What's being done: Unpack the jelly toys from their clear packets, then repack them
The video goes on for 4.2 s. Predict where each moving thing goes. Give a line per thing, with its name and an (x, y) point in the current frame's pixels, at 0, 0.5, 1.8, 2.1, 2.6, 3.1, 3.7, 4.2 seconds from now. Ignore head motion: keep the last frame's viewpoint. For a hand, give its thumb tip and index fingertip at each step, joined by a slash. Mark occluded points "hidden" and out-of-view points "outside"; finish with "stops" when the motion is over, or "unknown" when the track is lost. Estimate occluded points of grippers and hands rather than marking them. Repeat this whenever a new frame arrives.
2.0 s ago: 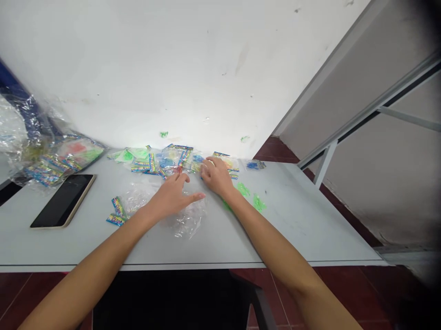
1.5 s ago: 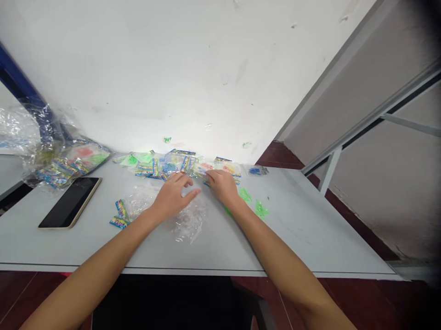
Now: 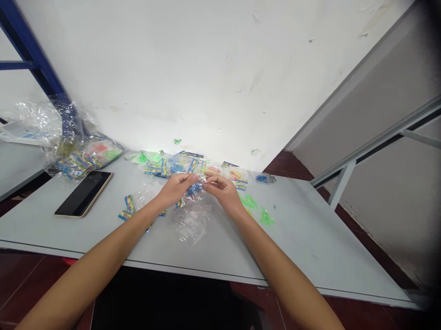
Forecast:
blue jelly toy: (195, 189) (201, 184) (204, 188) (203, 184) (201, 185) (202, 187) (198, 186) (194, 190)
clear plastic packet of the blue toy: (195, 185) (201, 181) (205, 184) (203, 182) (200, 183) (200, 186) (196, 186) (193, 184)
left hand: (200, 176)/(200, 188) (194, 173)/(180, 185) (210, 185)/(203, 183) (205, 178)/(202, 182) (197, 173)/(198, 178) (200, 171)/(202, 179) (190, 172)/(199, 175) (185, 170)/(193, 170)
right hand: (203, 185)/(205, 186) (214, 179)/(214, 181) (211, 180)/(215, 183) (211, 182)/(213, 177) (212, 182)/(210, 179) (208, 183)/(209, 181) (206, 186)/(204, 184) (202, 193)/(198, 191)

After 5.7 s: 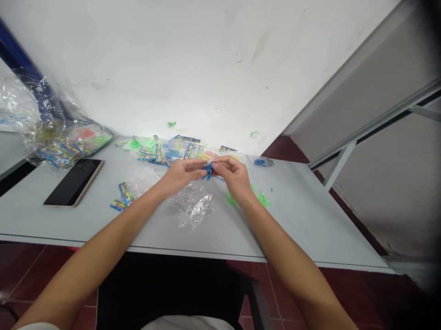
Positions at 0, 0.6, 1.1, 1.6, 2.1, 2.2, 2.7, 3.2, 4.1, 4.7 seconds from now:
blue jelly toy: (209, 171) (212, 169) (258, 171) (263, 186) stops
clear plastic packet of the blue toy: (200, 191) (199, 206) (199, 206) (199, 206) (199, 206) (199, 206) (199, 206) (199, 206) hidden hidden
yellow jelly toy: hidden hidden (208, 159) (208, 159) (208, 159) (208, 159) (208, 159) (204, 163) (192, 169) (191, 176)
clear plastic packet of the yellow toy: hidden hidden (207, 157) (207, 157) (207, 157) (207, 157) (207, 157) (204, 162) (191, 167) (190, 179)
blue and yellow packet header card: hidden hidden hidden hidden hidden hidden hidden hidden (183, 174) (191, 191)
left hand: (207, 174)/(209, 163) (205, 175)/(200, 171) (206, 175)/(201, 178) (207, 176)/(203, 181) (205, 176)/(200, 180) (209, 190)/(200, 190) (199, 189)/(195, 188) (191, 166)/(186, 171) (190, 150)/(197, 151) (204, 167)/(201, 169)
right hand: (214, 164)/(214, 164) (216, 162)/(218, 162) (263, 168)/(262, 168) (267, 182)/(267, 182) (266, 174)/(267, 170) (256, 167)/(257, 165) (209, 162)/(219, 153) (213, 159)/(209, 163) (209, 167)/(201, 166) (204, 169)/(203, 163)

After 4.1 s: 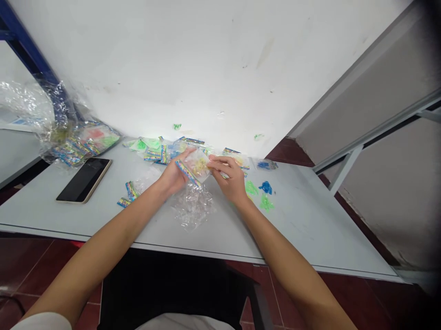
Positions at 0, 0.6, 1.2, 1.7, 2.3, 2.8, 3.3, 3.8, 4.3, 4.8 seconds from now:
yellow jelly toy: (198, 167) (198, 173) (196, 175) (196, 180) (205, 182) (202, 178) (208, 175) stops
clear plastic packet of the yellow toy: (196, 166) (196, 178) (194, 181) (196, 185) (203, 187) (199, 185) (202, 185) stops
blue and yellow packet header card: (187, 173) (195, 190) (193, 192) (192, 193) (196, 196) (190, 193) (192, 194) (197, 196) stops
left hand: (195, 150)/(202, 152) (209, 167)/(205, 170) (208, 168)/(210, 168) (205, 170)/(210, 173) (216, 181)/(220, 177) (209, 169)/(213, 167) (212, 177)/(217, 172) (212, 179)/(218, 170) (212, 180)/(218, 170) (208, 177)/(215, 167)
right hand: (213, 167)/(205, 166) (208, 169)/(207, 163) (209, 169)/(207, 166) (207, 172)/(210, 172) (210, 172)/(211, 173) (208, 173)/(208, 170) (212, 170)/(211, 171) (211, 171)/(209, 170) (217, 169)/(212, 171) (210, 169)/(208, 167)

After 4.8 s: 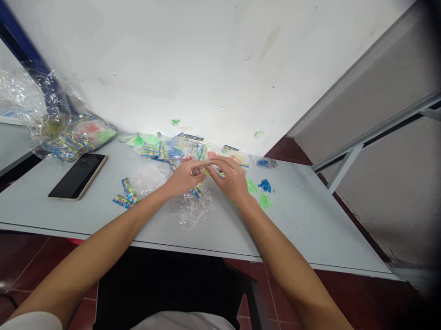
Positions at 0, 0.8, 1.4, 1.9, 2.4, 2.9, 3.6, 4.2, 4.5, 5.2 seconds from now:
yellow jelly toy: (205, 171) (207, 171) (203, 163) (202, 164) (203, 162) (204, 163) (208, 165) (207, 162) (202, 170) (210, 166)
clear plastic packet of the yellow toy: (201, 181) (204, 180) (206, 162) (204, 163) (203, 161) (204, 162) (204, 164) (206, 161) (200, 169) (209, 165)
blue and yellow packet header card: (196, 192) (198, 191) (184, 159) (182, 155) (181, 155) (181, 159) (155, 195) hidden hidden hidden
left hand: (207, 175)/(214, 165) (208, 175)/(216, 165) (200, 158)/(196, 158) (196, 152)/(194, 155) (197, 151)/(194, 153) (197, 153)/(194, 160) (161, 169)/(153, 147) (205, 162)/(198, 161) (205, 163)/(203, 162) (208, 163)/(206, 158)
right hand: (210, 167)/(207, 164) (215, 163)/(210, 164) (229, 157)/(225, 160) (228, 162)/(220, 164) (219, 161)/(214, 158) (220, 158)/(217, 161) (218, 159)/(219, 161) (214, 163)/(217, 154) (202, 174)/(198, 172) (206, 172)/(207, 169)

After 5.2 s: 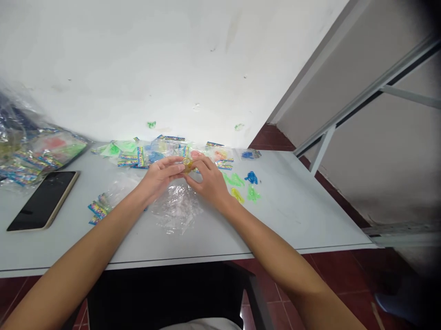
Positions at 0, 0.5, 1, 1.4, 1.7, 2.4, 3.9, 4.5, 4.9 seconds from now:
yellow jelly toy: (189, 168) (187, 168) (182, 166) (180, 166) (181, 168) (186, 173) (180, 170) (180, 174) (180, 177)
clear plastic packet of the yellow toy: (187, 168) (184, 168) (180, 166) (178, 166) (179, 167) (181, 174) (175, 169) (173, 173) (173, 174)
left hand: (185, 166)/(184, 160) (183, 165)/(181, 168) (177, 162)/(174, 166) (170, 159)/(165, 162) (169, 158)/(165, 161) (180, 164)/(176, 169) (166, 159)/(168, 162) (165, 159)/(165, 163) (170, 156)/(167, 163)
right hand: (186, 175)/(188, 171) (187, 173)/(185, 174) (188, 170)/(187, 172) (190, 167)/(190, 172) (192, 168)/(192, 170) (185, 172)/(184, 167) (189, 168)/(187, 168) (189, 168)/(186, 160) (186, 172)/(183, 168)

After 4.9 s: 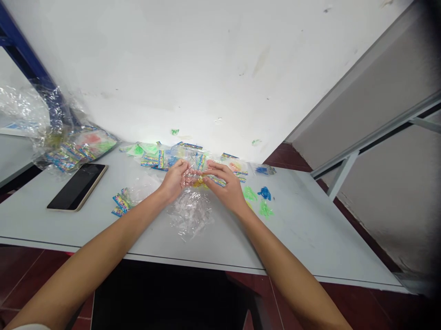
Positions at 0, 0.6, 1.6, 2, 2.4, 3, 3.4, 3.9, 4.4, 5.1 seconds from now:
yellow jelly toy: (199, 182) (203, 185) (204, 184) (204, 182) (202, 178) (222, 180) (286, 208) (286, 213) (292, 220) (289, 220)
left hand: (193, 162)/(189, 168) (207, 179)/(207, 177) (206, 179)/(206, 179) (202, 170)/(205, 178) (195, 171)/(198, 175) (190, 170)/(193, 170) (186, 169)/(191, 171) (189, 171)/(193, 173) stops
right hand: (206, 178)/(203, 174) (208, 176)/(207, 176) (206, 179)/(204, 175) (209, 176)/(206, 174) (209, 177)/(206, 175) (228, 174)/(224, 173) (292, 203)/(283, 202) (285, 206)/(283, 207) (297, 215)/(290, 215) (286, 212)/(285, 214)

